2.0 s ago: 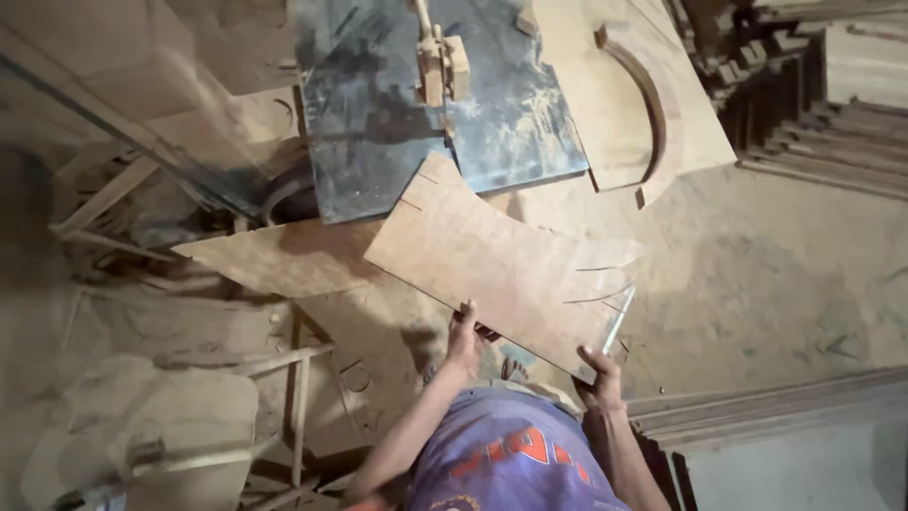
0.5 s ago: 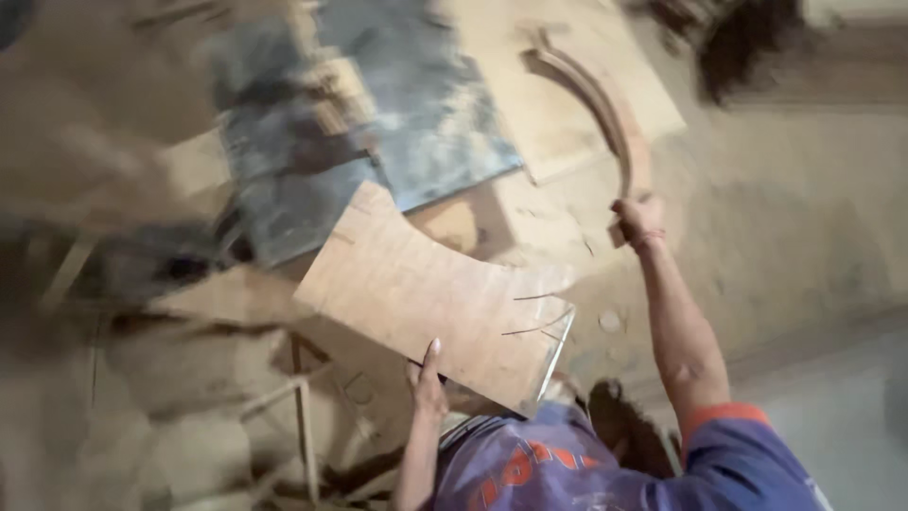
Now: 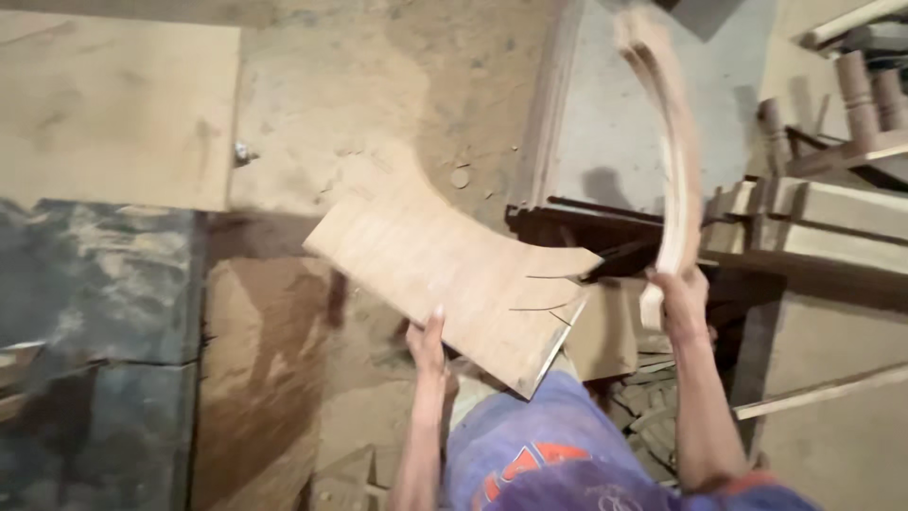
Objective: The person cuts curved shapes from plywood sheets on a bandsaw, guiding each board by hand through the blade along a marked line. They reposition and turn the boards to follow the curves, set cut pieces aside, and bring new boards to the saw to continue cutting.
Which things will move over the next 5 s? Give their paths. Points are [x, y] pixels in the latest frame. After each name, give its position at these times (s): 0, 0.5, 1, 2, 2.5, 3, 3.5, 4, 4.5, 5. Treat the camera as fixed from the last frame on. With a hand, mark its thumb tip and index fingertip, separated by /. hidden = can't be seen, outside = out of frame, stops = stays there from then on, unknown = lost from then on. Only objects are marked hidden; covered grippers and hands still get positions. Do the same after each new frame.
wide plywood board with curved edge and slits: [451, 277] [607, 164] [584, 134] stops
curved plywood strip: [681, 163] [712, 224] [631, 190] [427, 264] [393, 320] [381, 344] [375, 363] [293, 409] [207, 439] [191, 428]
left hand: [440, 310]/[432, 298] [600, 162]/[596, 165] [592, 138]/[565, 142] [333, 245]/[287, 280] [305, 309]/[276, 328] [290, 349]/[276, 368] [277, 368]/[234, 397] [413, 415]/[375, 429] [304, 459]/[269, 463] [286, 467]/[258, 476]
right hand: [653, 273]/[660, 257] [663, 320]/[674, 316] [637, 304]/[663, 286] [490, 261]/[490, 242] [474, 304]/[472, 275] [461, 315]/[460, 287] [450, 334]/[451, 309] [313, 399]/[331, 408] [215, 437]/[244, 444] [210, 423]/[232, 427]

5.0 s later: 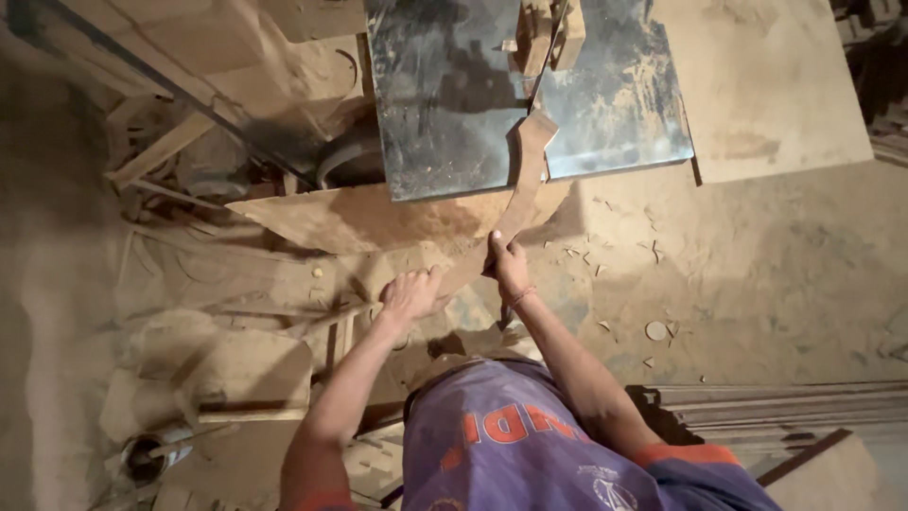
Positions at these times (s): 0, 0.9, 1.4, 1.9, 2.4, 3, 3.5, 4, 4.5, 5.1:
curved plywood strip: [508, 224] [490, 217] [487, 214] [485, 211] [482, 207] [475, 201] [470, 196] [471, 190] stops
left hand: [450, 296]/[434, 271] [431, 276]/[416, 253] [427, 271]/[410, 250] [426, 270]/[414, 237] [422, 263]/[410, 235] [415, 254]/[401, 230] [412, 249]/[394, 227] [414, 243]/[398, 219] [417, 249]/[402, 226] [420, 246]/[401, 227]
right hand: [495, 228]/[488, 245] [479, 211]/[471, 222] [475, 208]/[465, 215] [474, 204]/[465, 220] [472, 203]/[462, 213] [463, 196]/[452, 202] [460, 190]/[449, 196] [460, 185]/[450, 189] [464, 184]/[452, 196] [464, 181]/[455, 185]

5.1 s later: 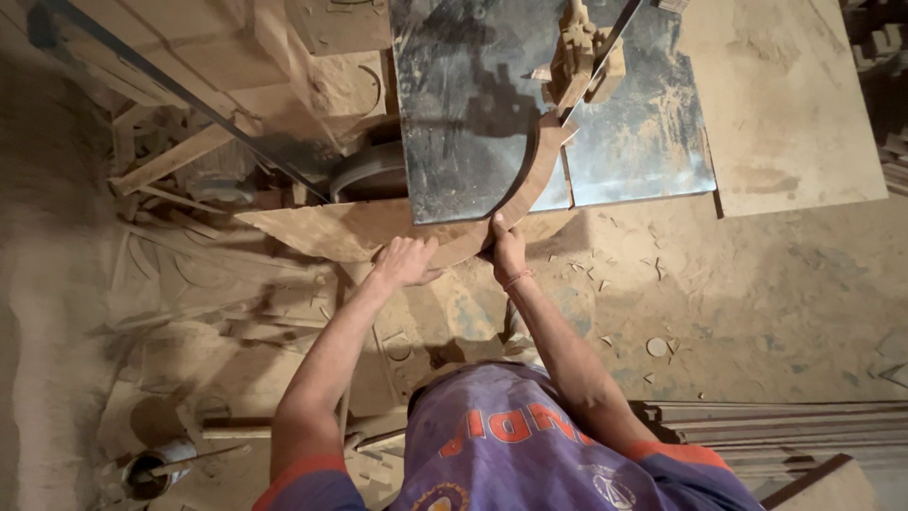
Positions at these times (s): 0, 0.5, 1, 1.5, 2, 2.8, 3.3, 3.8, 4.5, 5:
wide plywood board with curved edge and slits: [831, 491] [831, 491] [831, 491] [831, 491] [831, 491] [831, 491] [831, 491] [831, 491] outside outside
curved plywood strip: [505, 214] [509, 216] [512, 215] [515, 215] [518, 215] [533, 330] [615, 428] [781, 340] [818, 283] [818, 283]
left hand: [444, 271]/[425, 250] [453, 275]/[435, 252] [458, 273]/[439, 251] [464, 274]/[443, 255] [471, 272]/[451, 253] [479, 410]/[465, 382] [581, 426]/[574, 389] [588, 452]/[580, 429] outside/[696, 495] outside/[726, 488]
right hand: [497, 209]/[484, 211] [503, 206]/[492, 212] [508, 202]/[495, 209] [511, 203]/[500, 216] [516, 198]/[506, 213] [488, 383]/[511, 371] [632, 410]/[618, 418] [760, 369]/[750, 369] outside outside

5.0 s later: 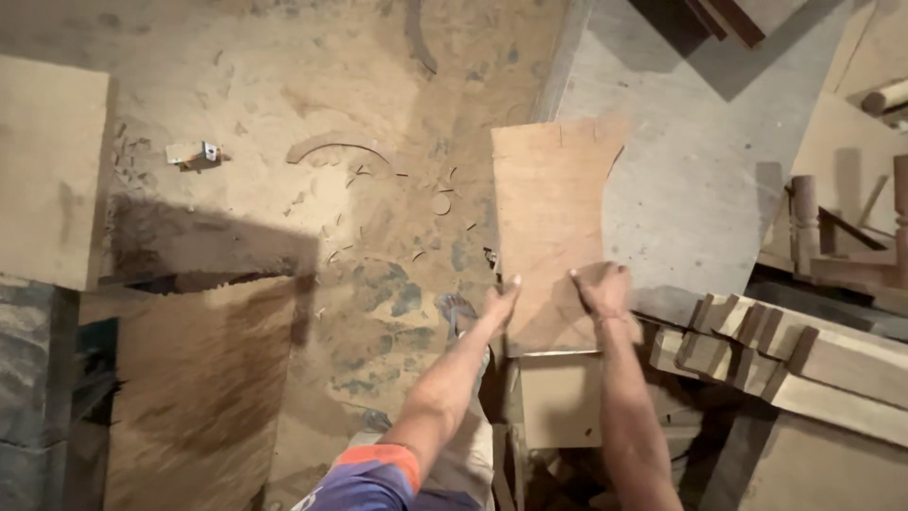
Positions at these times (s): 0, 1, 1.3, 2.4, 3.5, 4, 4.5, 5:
wide plywood board with curved edge and slits: [556, 234] [337, 365] [246, 461] [137, 355] [139, 326] stops
left hand: [524, 266]/[508, 277] [313, 433]/[321, 416] outside/[257, 510] [108, 477]/[118, 459] [119, 441]/[135, 429] stops
right hand: [565, 265]/[609, 257] [370, 385]/[400, 376] [287, 468]/[283, 422] [82, 266]/[104, 255] [80, 223]/[101, 228] [64, 224]/[89, 224] [75, 223]/[91, 224] [69, 227]/[81, 227]

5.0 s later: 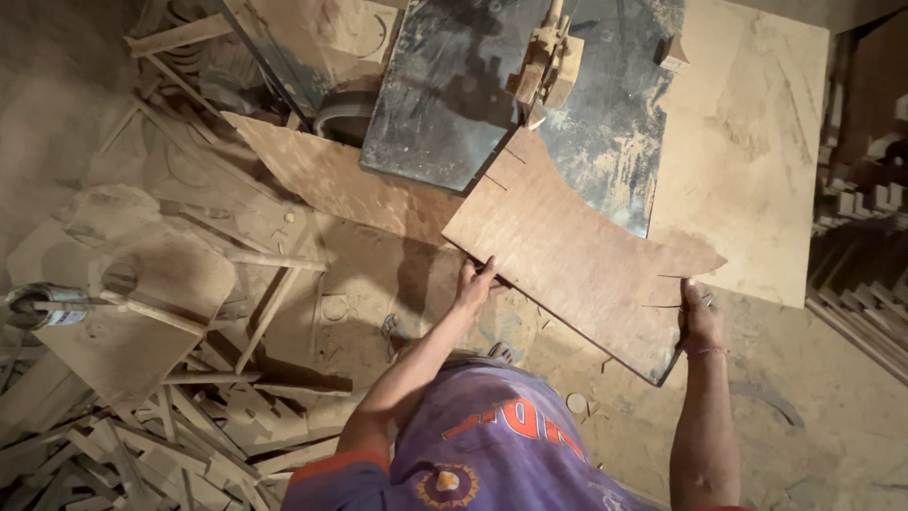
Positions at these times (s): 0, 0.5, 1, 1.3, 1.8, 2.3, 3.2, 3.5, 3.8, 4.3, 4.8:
wide plywood board with curved edge and slits: [567, 253] [565, 251] [563, 250] [563, 248] [557, 248] [550, 245] [538, 241] [537, 239] [535, 236] [523, 234] [522, 228]
left hand: [496, 257]/[494, 255] [494, 250]/[489, 248] [491, 245]/[489, 245] [488, 243]/[485, 241] [481, 240]/[480, 245] [477, 231]/[476, 236] [468, 213]/[469, 219] [466, 210]/[467, 215] [465, 205]/[465, 209] [458, 196]/[462, 202] [458, 187]/[459, 201]
right hand: [689, 276]/[684, 278] [684, 274]/[680, 288] [682, 277]/[679, 284] [681, 276]/[675, 282] [672, 282]/[666, 286] [667, 284]/[666, 279] [653, 286]/[646, 296] [650, 286]/[645, 291] [646, 286]/[640, 291] [637, 292]/[630, 291] [633, 289]/[631, 285]

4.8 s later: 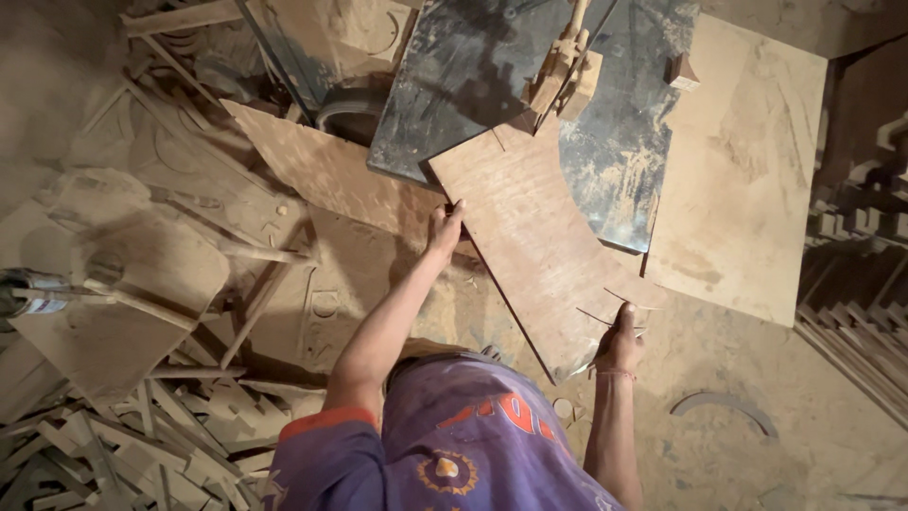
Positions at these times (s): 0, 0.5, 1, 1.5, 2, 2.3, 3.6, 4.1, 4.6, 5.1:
wide plywood board with curved edge and slits: [528, 238] [527, 235] [524, 232] [523, 227] [521, 221] [518, 217] [519, 204] [518, 195] [516, 195] [515, 187]
left hand: [467, 195]/[466, 209] [496, 247]/[488, 252] [499, 253]/[494, 260] [495, 242]/[489, 246] [500, 255]/[495, 258] [509, 283]/[507, 282] [491, 248]/[482, 250] [490, 235]/[482, 250] [486, 234]/[479, 244] [479, 228]/[472, 243]
right hand: [633, 304]/[630, 299] [632, 300]/[635, 294] [629, 298]/[626, 294] [624, 291]/[620, 289] [617, 288]/[613, 288] [608, 289]/[598, 285] [585, 281]/[581, 277] [583, 279]/[573, 282] [597, 272]/[599, 267] [584, 261]/[582, 270]

